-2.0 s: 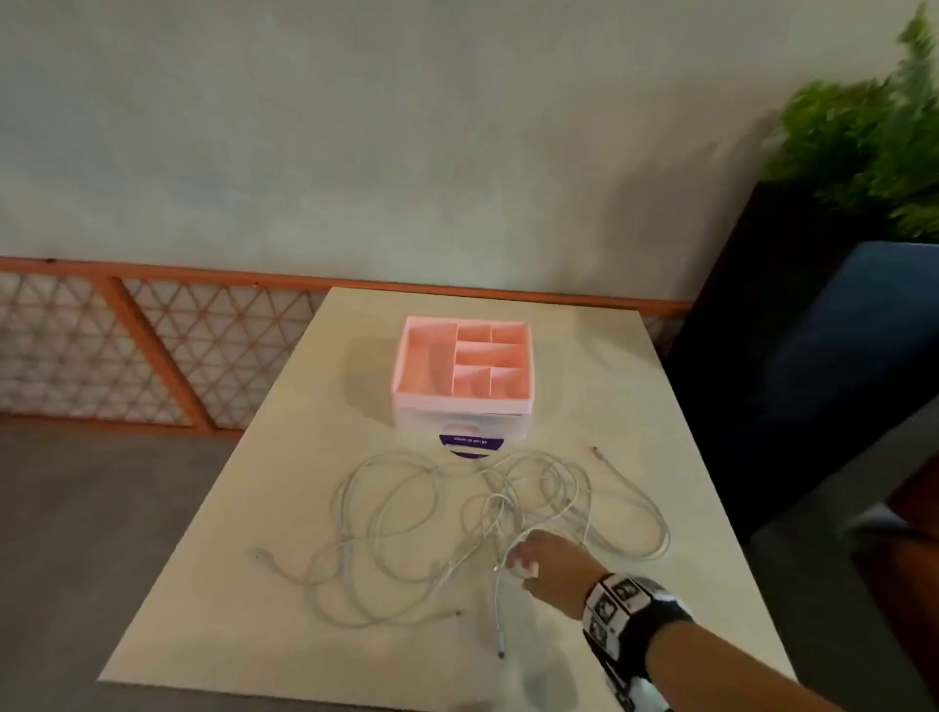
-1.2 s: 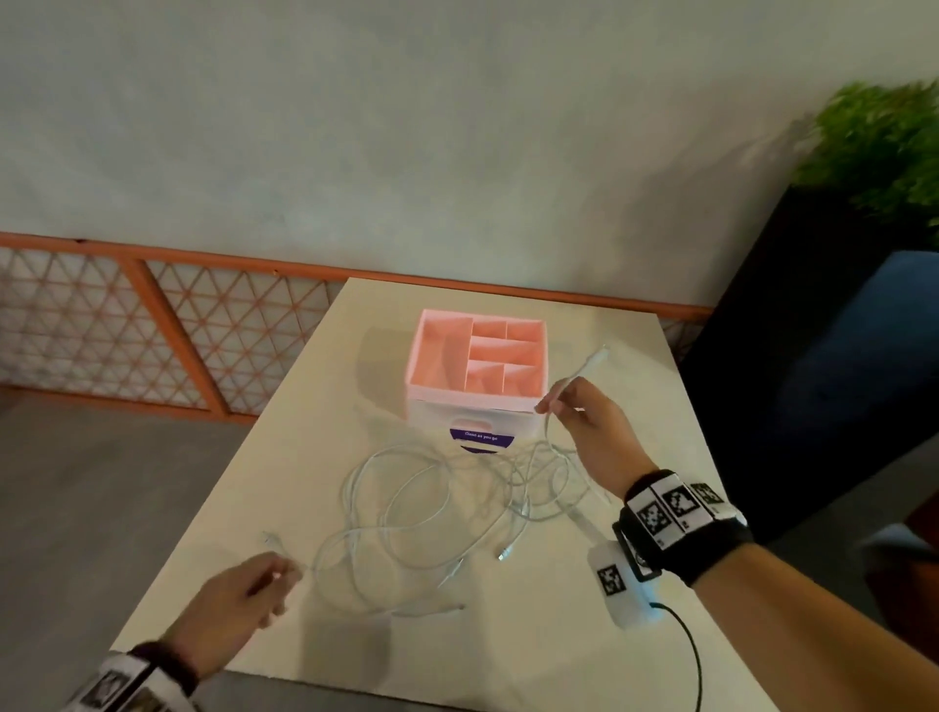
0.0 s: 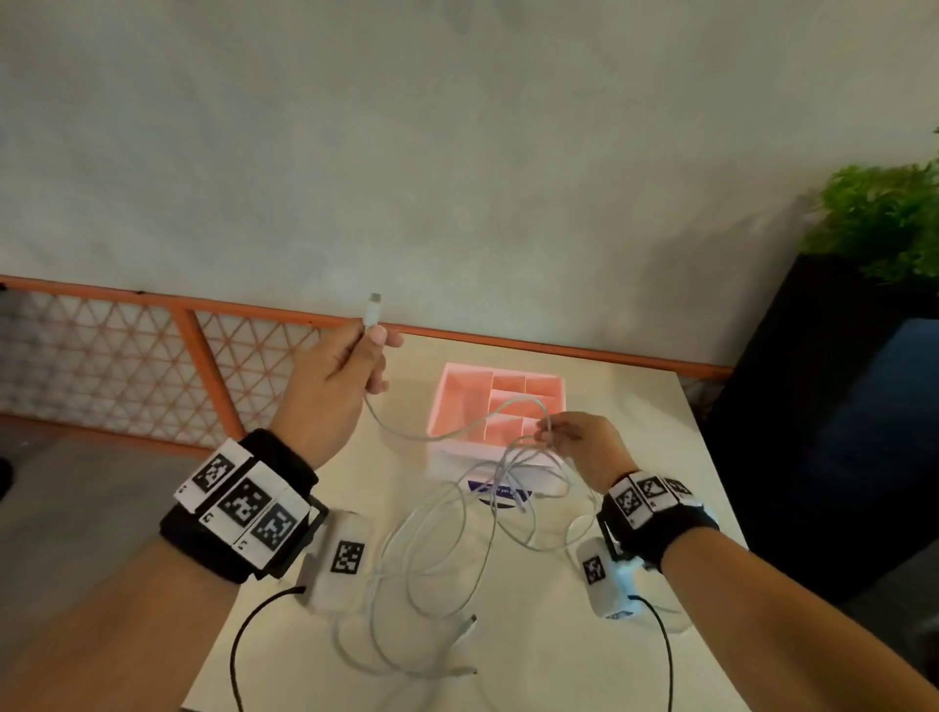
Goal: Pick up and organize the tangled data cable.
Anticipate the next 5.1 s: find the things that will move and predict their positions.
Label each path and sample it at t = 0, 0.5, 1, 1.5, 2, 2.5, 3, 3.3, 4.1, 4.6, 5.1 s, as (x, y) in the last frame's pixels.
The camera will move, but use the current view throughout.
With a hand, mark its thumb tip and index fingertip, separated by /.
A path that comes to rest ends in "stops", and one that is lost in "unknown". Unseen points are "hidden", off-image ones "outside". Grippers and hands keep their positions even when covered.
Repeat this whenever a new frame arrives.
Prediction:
bunch of white data cables: (477, 506) (497, 513) (501, 525) (493, 492) (504, 502) (501, 521) (504, 553) (521, 562) (505, 575) (522, 543) (532, 522)
left hand: (375, 328)/(401, 343) (519, 407)/(507, 391) (471, 318)/(464, 320) (418, 366)/(407, 342) (518, 435)/(515, 431) (475, 366)/(480, 371) (389, 343)/(402, 361) (265, 275)/(295, 315) (369, 333)/(405, 359) (461, 359)/(487, 354) (445, 305)/(466, 333)
right hand: (545, 439)/(537, 435) (531, 428)/(520, 418) (519, 484)/(515, 490) (551, 386)/(554, 392) (534, 366)/(539, 370) (517, 494)/(520, 503) (594, 428)/(577, 423) (726, 513)/(717, 498) (561, 559)/(555, 570) (573, 372)/(556, 386) (597, 396)/(592, 412)

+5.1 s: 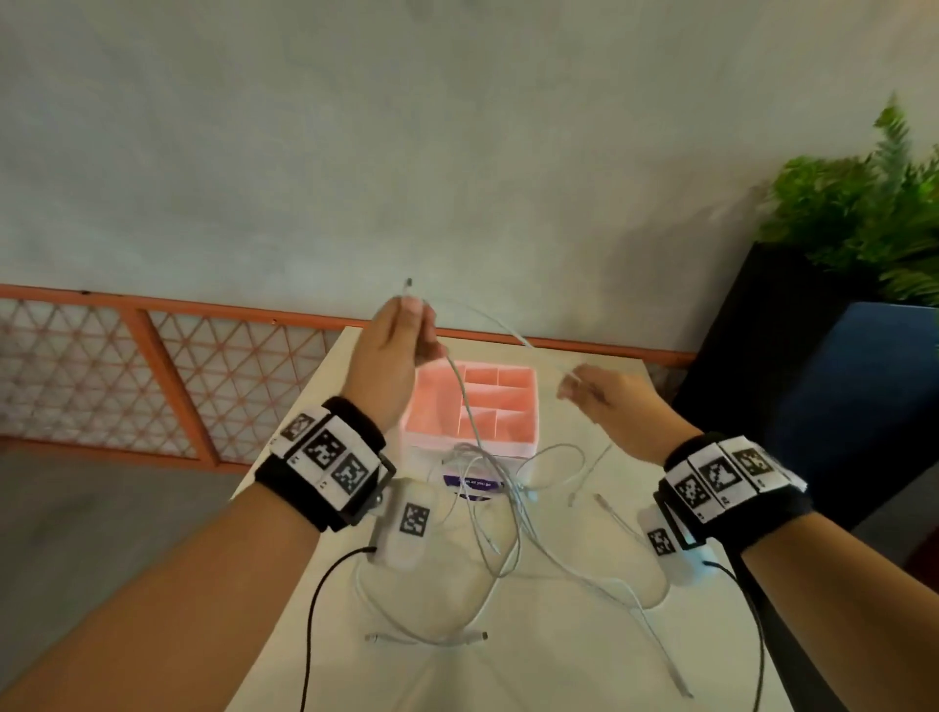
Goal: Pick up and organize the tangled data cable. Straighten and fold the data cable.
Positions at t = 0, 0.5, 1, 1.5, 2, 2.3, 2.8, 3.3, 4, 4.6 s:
bunch of white data cables: (506, 514) (475, 526) (459, 503) (463, 522) (452, 509) (476, 490) (503, 508) (519, 502) (521, 515) (509, 519)
left hand: (412, 298)/(434, 326) (385, 273)/(406, 305) (370, 273)/(400, 303) (313, 264)/(347, 287) (366, 260)/(405, 281) (327, 315)/(357, 309) (468, 434)/(475, 415) (453, 448)/(448, 456) (450, 417)/(462, 441) (379, 369)/(398, 373)
right hand: (567, 385)/(562, 401) (591, 439)/(583, 460) (456, 434)/(456, 438) (543, 459)/(553, 417) (436, 432)/(442, 442) (514, 359)/(503, 361) (513, 399)/(494, 389) (607, 348)/(592, 348) (601, 340)/(579, 337) (566, 429)/(551, 431)

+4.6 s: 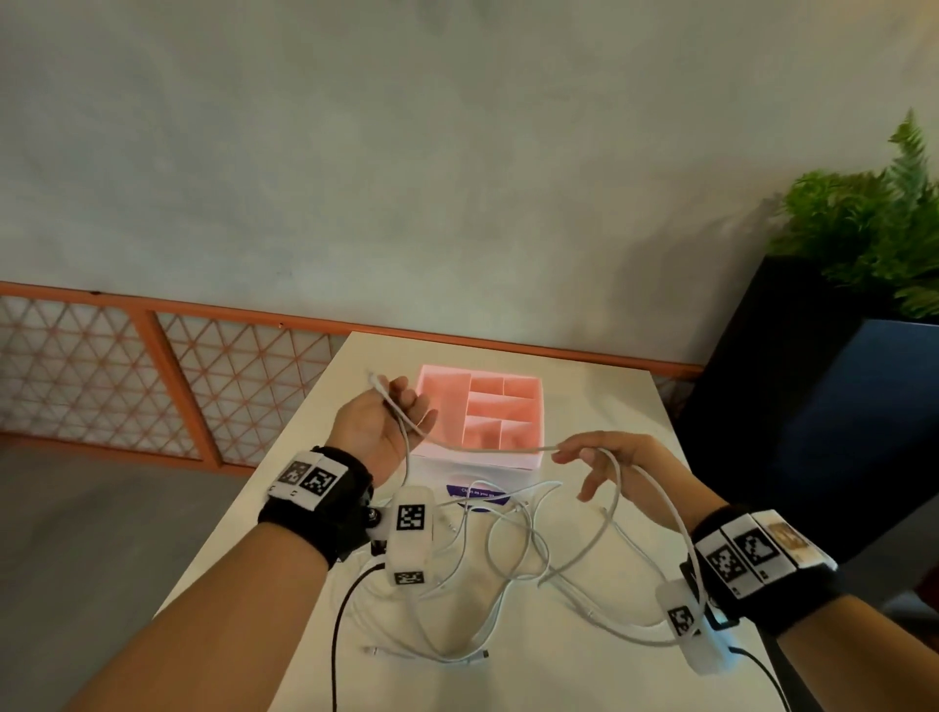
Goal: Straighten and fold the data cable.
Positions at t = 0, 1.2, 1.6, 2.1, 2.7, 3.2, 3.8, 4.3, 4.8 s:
bunch of white data cables: (514, 536) (419, 559) (432, 546) (492, 544) (480, 571) (458, 582) (437, 567) (446, 572) (436, 549)
left hand: (385, 379)/(404, 384) (305, 234)/(337, 257) (165, 196)/(200, 216) (247, 242)/(273, 257) (344, 355)/(363, 375) (364, 522)/(377, 546) (346, 527)/(357, 538) (434, 433)/(463, 447) (342, 347)/(360, 374)
right hand: (573, 446)/(557, 446) (413, 491)/(408, 508) (511, 478)/(501, 496) (650, 316)/(634, 335) (581, 643)/(591, 659) (485, 654)/(484, 642) (470, 543)/(466, 537) (431, 422)/(448, 415) (403, 574)/(422, 574)

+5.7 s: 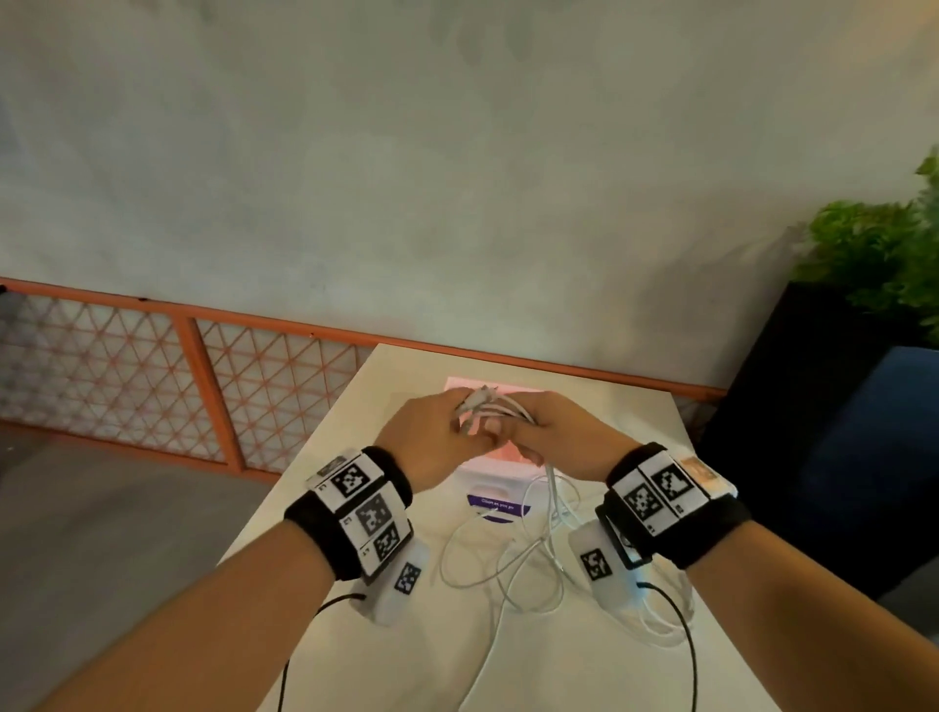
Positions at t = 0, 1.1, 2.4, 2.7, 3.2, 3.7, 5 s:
bunch of white data cables: (536, 514) (550, 441) (561, 454) (562, 458) (547, 484) (525, 625) (486, 626)
left hand: (505, 433)/(497, 419) (396, 338)/(381, 374) (370, 362)/(374, 379) (372, 374)/(384, 373) (368, 387)/(371, 409) (358, 505)/(364, 493) (419, 476)/(438, 482)
right hand: (488, 418)/(479, 430) (616, 389)/(599, 397) (673, 415)/(660, 424) (675, 415)/(662, 421) (684, 443)/(668, 448) (642, 695)/(651, 684) (507, 525)/(494, 520)

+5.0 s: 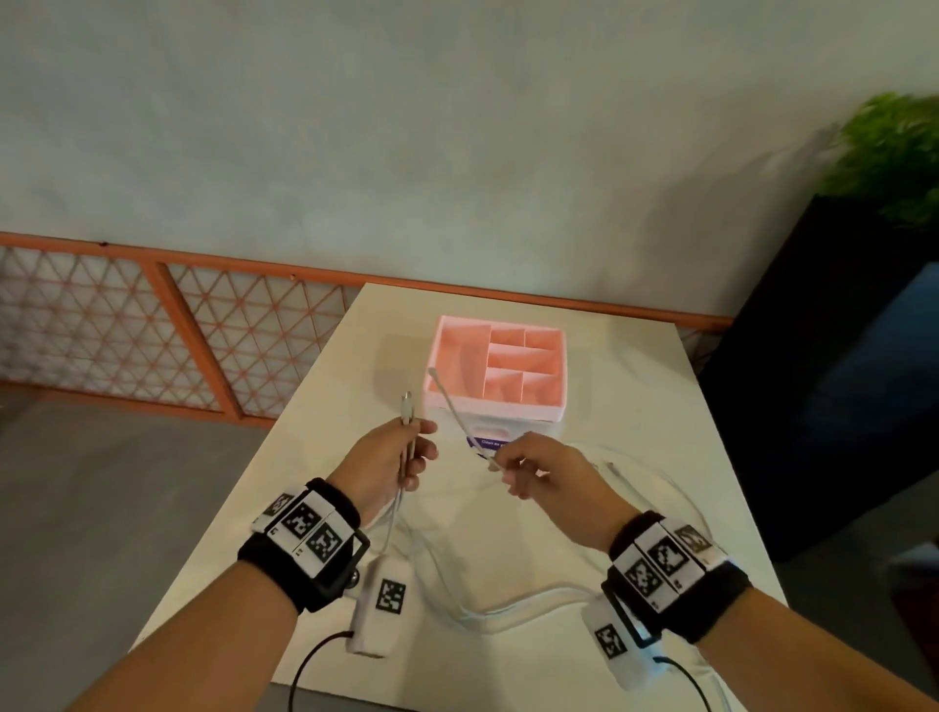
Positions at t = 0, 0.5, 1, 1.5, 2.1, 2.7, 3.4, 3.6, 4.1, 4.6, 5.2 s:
bunch of white data cables: (491, 573) (497, 566) (512, 549) (512, 545) (531, 572) (508, 546) (538, 538) (533, 538) (525, 542) (509, 542) (500, 529)
left hand: (414, 425)/(435, 430) (421, 402)/(436, 409) (407, 352)/(375, 378) (401, 318)/(411, 346) (415, 374)/(399, 400) (411, 375)/(390, 395) (514, 393)/(510, 416) (460, 369)/(449, 393) (447, 387)/(463, 390) (502, 424)/(519, 439) (482, 425)/(488, 425)
right hand: (510, 471)/(497, 469) (488, 506)/(483, 505) (575, 443)/(563, 439) (580, 469)/(573, 484) (654, 612)/(668, 591) (609, 525)/(613, 525) (567, 434)/(569, 423) (615, 440)/(608, 441) (623, 374)/(608, 384) (537, 393)/(499, 351) (520, 401)/(487, 369)

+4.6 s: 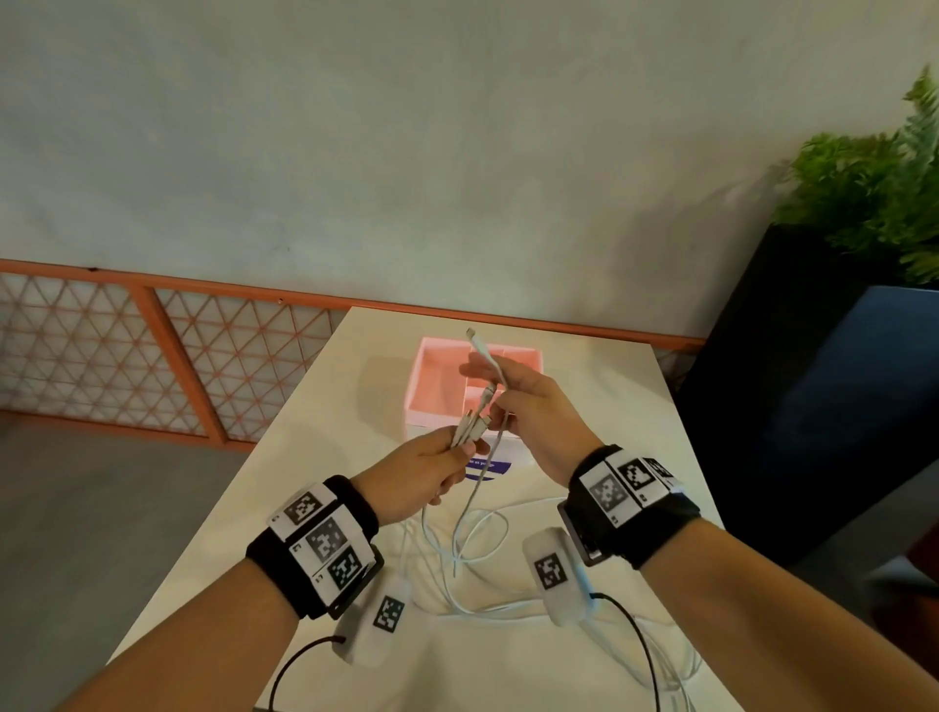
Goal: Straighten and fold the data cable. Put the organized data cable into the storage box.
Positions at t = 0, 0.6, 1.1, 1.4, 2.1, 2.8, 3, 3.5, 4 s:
bunch of white data cables: (477, 551) (467, 537) (452, 533) (435, 516) (443, 447) (477, 399) (517, 366) (536, 332) (475, 501)
left hand: (471, 437)/(487, 451) (452, 438)/(457, 438) (452, 388)/(451, 410) (435, 351)/(448, 367) (343, 276)/(345, 310) (237, 163)/(250, 202) (236, 185)/(250, 225) (261, 221)/(270, 255) (401, 293)/(402, 325)
right hand: (504, 407)/(467, 367) (487, 415)/(455, 385) (431, 455)/(443, 436) (394, 486)/(405, 472) (436, 476)/(460, 476) (541, 462)/(559, 467) (583, 382)/(605, 407) (684, 318)/(673, 308) (513, 495)/(518, 428)

